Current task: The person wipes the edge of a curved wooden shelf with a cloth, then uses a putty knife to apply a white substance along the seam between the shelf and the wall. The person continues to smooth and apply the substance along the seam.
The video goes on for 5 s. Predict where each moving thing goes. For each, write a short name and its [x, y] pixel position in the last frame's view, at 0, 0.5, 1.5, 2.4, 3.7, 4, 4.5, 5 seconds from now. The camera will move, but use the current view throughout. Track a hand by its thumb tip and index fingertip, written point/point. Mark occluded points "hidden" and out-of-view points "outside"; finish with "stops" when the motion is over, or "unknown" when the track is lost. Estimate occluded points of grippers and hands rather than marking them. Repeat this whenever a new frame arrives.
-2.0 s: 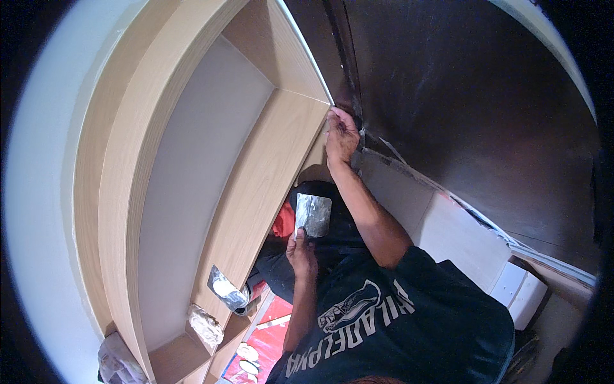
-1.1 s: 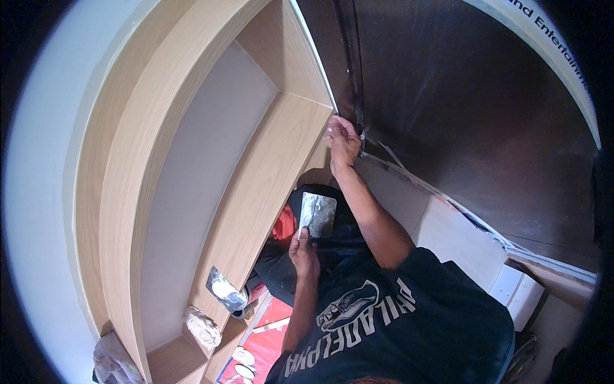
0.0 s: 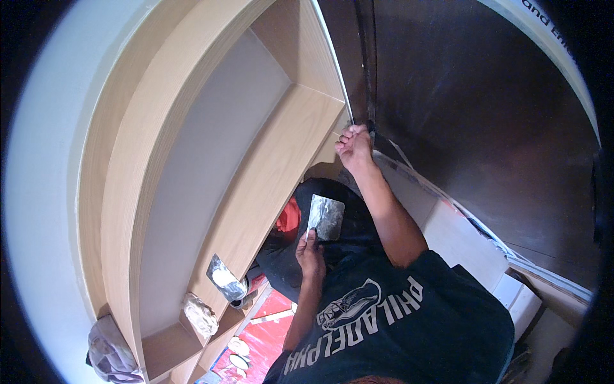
right hand: [351, 125]/[354, 132] [346, 107]/[343, 112] [347, 108]/[344, 113] [347, 109]/[344, 112] [343, 111]/[342, 114] [345, 109]/[345, 113] [346, 107]/[347, 115] [349, 110]/[352, 117]

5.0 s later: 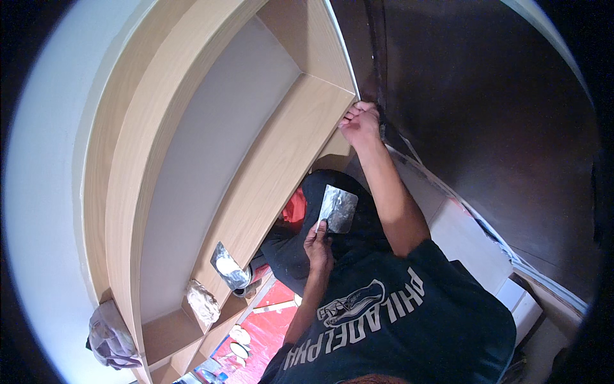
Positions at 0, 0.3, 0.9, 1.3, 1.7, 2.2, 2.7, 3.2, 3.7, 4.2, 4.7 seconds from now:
flat metal putty scraper: [338, 209] [339, 210] [338, 209] [327, 193] [328, 200] [328, 205] [329, 195] [321, 178] [324, 171] [327, 169] [332, 155]
left hand: [321, 223]/[325, 222] [323, 224]/[326, 223] [322, 224]/[325, 221] [309, 207]/[313, 204] [309, 213]/[313, 211] [309, 216]/[312, 214] [301, 188]/[299, 182] [284, 210]/[279, 199] [268, 210]/[274, 203] stops
right hand: [359, 102]/[362, 109] [361, 113]/[361, 122] [348, 114]/[340, 116] [351, 137]/[341, 134] [347, 134]/[339, 129] [330, 130]/[334, 128] [338, 195]/[335, 183] [317, 178]/[319, 175] [321, 165]/[319, 161] [323, 163]/[322, 155] [327, 148]/[328, 140]

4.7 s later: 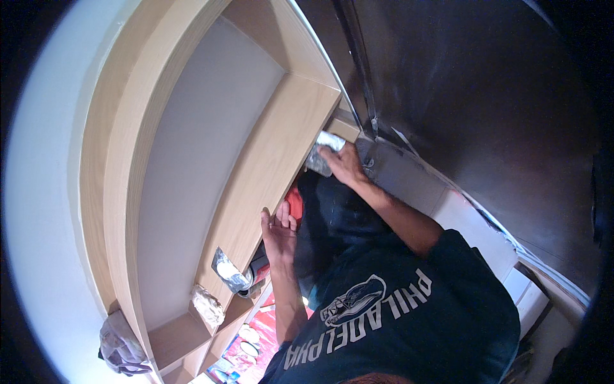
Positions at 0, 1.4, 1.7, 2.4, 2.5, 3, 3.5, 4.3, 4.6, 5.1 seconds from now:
flat metal putty scraper: [324, 153] [341, 133] [358, 146] [365, 147] [355, 143] [325, 166] [337, 161] [305, 215] [330, 176] [356, 159]
left hand: [263, 213]/[267, 206] [300, 157]/[312, 148] [314, 147]/[317, 135] [307, 168]/[308, 155] [301, 176]/[301, 160] [263, 223]/[267, 218] [260, 235]/[265, 230] [256, 242]/[262, 237] [255, 243]/[259, 239] [267, 216]/[272, 212]
right hand: [319, 145]/[319, 137] [336, 129]/[339, 122] [357, 142]/[362, 130] [369, 137]/[361, 134] [355, 132]/[351, 133] [317, 151]/[321, 135] [331, 150]/[326, 144] [297, 204]/[297, 189] [325, 164]/[324, 154] [355, 151]/[353, 144]

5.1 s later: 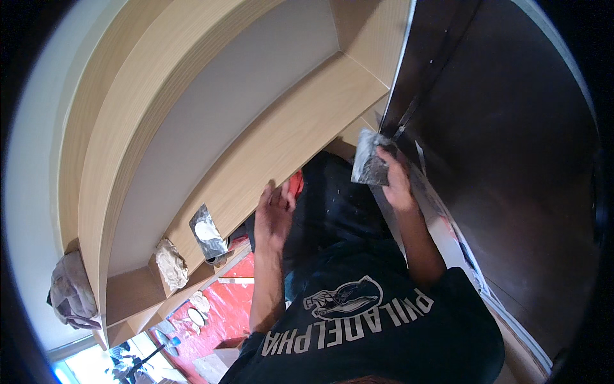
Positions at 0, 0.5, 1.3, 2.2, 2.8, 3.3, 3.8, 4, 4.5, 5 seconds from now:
flat metal putty scraper: [373, 158] [323, 164] [338, 143] [398, 152] [382, 170] [387, 166] [398, 129] [387, 118] [360, 137] [338, 158]
left hand: [268, 187]/[273, 184] [277, 180]/[284, 176] [301, 161]/[310, 158] [353, 145]/[353, 142] [359, 117]/[353, 112] [353, 137]/[351, 122] [297, 167]/[303, 161] [281, 177]/[289, 171] [258, 197]/[268, 194] [249, 210]/[258, 206]
right hand: [377, 151]/[374, 143] [335, 157]/[332, 150] [354, 134]/[354, 131] [410, 150]/[410, 146] [394, 168]/[395, 163] [399, 168]/[400, 156] [405, 127]/[400, 121] [390, 112]/[383, 105] [355, 131]/[350, 122] [332, 147]/[328, 141]

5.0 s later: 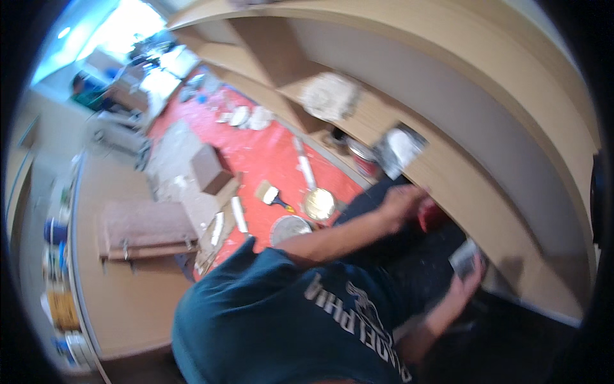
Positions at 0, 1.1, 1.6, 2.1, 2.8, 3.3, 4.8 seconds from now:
flat metal putty scraper: [465, 259] [420, 215] [407, 193] [398, 186] [350, 151] [337, 144] [398, 209]
left hand: [425, 190]/[427, 197] [366, 147]/[373, 149] [350, 135]/[356, 130] [326, 129]/[334, 120] [309, 119]/[318, 113] [291, 110]/[301, 108] [347, 146]/[355, 140]
right hand: [476, 254]/[477, 246] [430, 205]/[433, 195] [414, 185]/[415, 175] [406, 177]/[405, 171] [355, 142]/[358, 138] [342, 135]/[348, 133] [404, 208]/[403, 204]

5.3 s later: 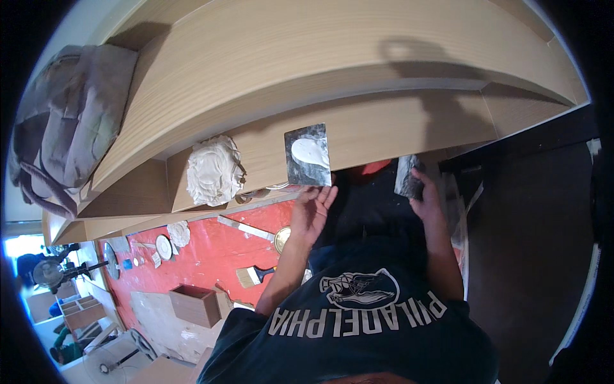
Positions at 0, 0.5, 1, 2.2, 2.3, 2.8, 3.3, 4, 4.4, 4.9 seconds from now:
flat metal putty scraper: [409, 177] [350, 186] [346, 190] [402, 199] [392, 199] [266, 252] [231, 277] [246, 257] [258, 247] [261, 246]
metal plate with white putty: [308, 155] [308, 155] [308, 155] [269, 166] [258, 188] [210, 265] [185, 278] [193, 247] [201, 235] [208, 230]
crumpled white cloth: [215, 171] [215, 171] [215, 171] [215, 171] [215, 171] [215, 171] [288, 158] [376, 146] [378, 155] [363, 164]
left hand: [315, 193]/[316, 181] [268, 200]/[274, 186] [260, 199]/[269, 189] [269, 197]/[269, 193] [268, 216]/[269, 205] [225, 271]/[228, 258] [199, 285]/[206, 277] [208, 255]/[217, 248] [215, 248]/[226, 240] [218, 246]/[229, 239]
right hand: [413, 171]/[411, 167] [355, 171]/[353, 159] [351, 181]/[346, 172] [407, 194]/[408, 176] [398, 193]/[397, 177] [279, 247]/[280, 241] [303, 193]/[288, 165] [385, 163]/[359, 143] [388, 163]/[363, 148] [384, 165]/[354, 159]

